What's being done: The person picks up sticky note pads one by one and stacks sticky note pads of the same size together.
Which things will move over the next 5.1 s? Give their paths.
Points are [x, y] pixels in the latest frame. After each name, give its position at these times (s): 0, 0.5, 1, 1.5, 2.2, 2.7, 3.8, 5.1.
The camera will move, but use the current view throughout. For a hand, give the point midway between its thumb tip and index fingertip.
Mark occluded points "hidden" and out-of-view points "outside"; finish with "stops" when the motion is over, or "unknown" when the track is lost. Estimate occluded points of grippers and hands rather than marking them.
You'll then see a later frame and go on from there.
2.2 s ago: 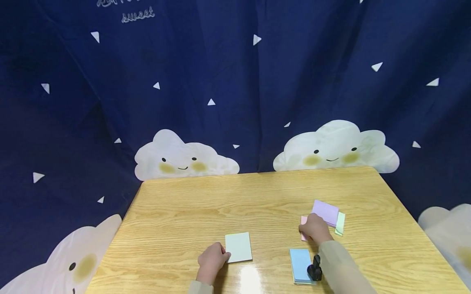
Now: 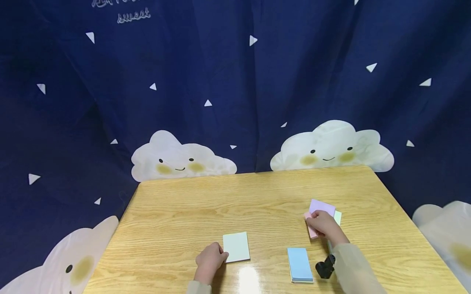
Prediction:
narrow pink sticky note pad: [311, 226] [315, 226] [321, 227] [324, 231] [331, 236] [335, 242] [336, 254] [336, 254]
right hand: [312, 222] [317, 223] [322, 224] [325, 227] [332, 234] [336, 239] [337, 251] unknown

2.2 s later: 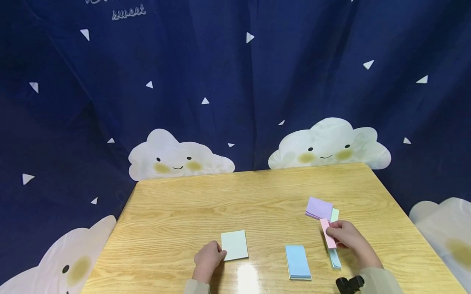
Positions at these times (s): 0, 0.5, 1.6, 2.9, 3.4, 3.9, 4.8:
narrow pink sticky note pad: [328, 234] [333, 239] [334, 251] stops
right hand: [330, 231] [334, 236] [335, 248] unknown

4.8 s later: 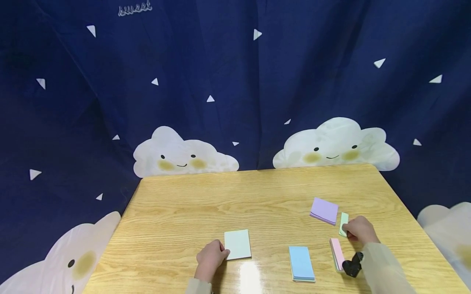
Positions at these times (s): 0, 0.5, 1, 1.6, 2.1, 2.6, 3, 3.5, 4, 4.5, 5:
narrow light green sticky note pad: [344, 224] [344, 224] [345, 226] [347, 228] [350, 228] [350, 227] [351, 227] [349, 226] [347, 229] [348, 234] [347, 239]

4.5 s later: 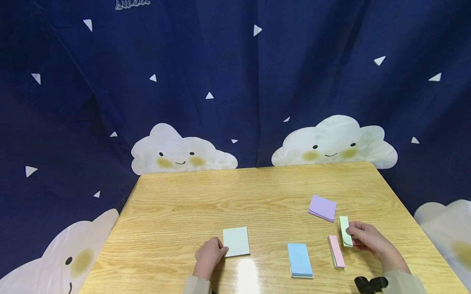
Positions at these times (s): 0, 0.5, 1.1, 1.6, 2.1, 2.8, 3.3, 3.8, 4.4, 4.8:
narrow light green sticky note pad: [346, 231] [345, 236] [343, 243] [338, 249] [338, 251] stops
right hand: [349, 229] [347, 235] [346, 240] [340, 243] [341, 245] [346, 235] unknown

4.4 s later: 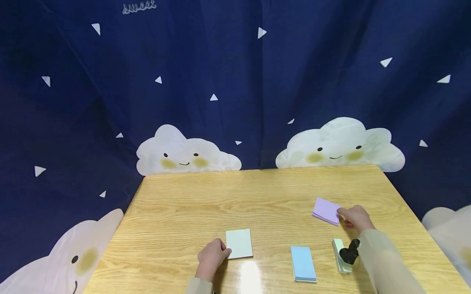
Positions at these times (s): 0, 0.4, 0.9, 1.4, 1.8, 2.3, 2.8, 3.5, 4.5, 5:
purple square sticky note pad: [327, 212] [328, 212] [328, 212] [325, 214] [323, 214] [323, 215] [324, 216] [323, 215] [317, 211] [311, 209]
right hand: [344, 216] [338, 219] [337, 218] [336, 219] [334, 219] [336, 217] [338, 221] [335, 216] [328, 212] [321, 209]

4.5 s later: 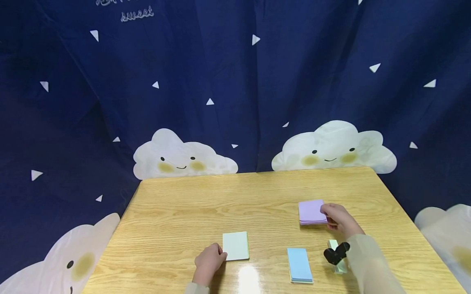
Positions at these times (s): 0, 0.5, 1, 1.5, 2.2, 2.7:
purple square sticky note pad: [312, 212] [307, 210] [298, 209] [291, 211] [278, 216] [269, 221]
right hand: [323, 213] [316, 210] [308, 208] [301, 210] [288, 214] [280, 218]

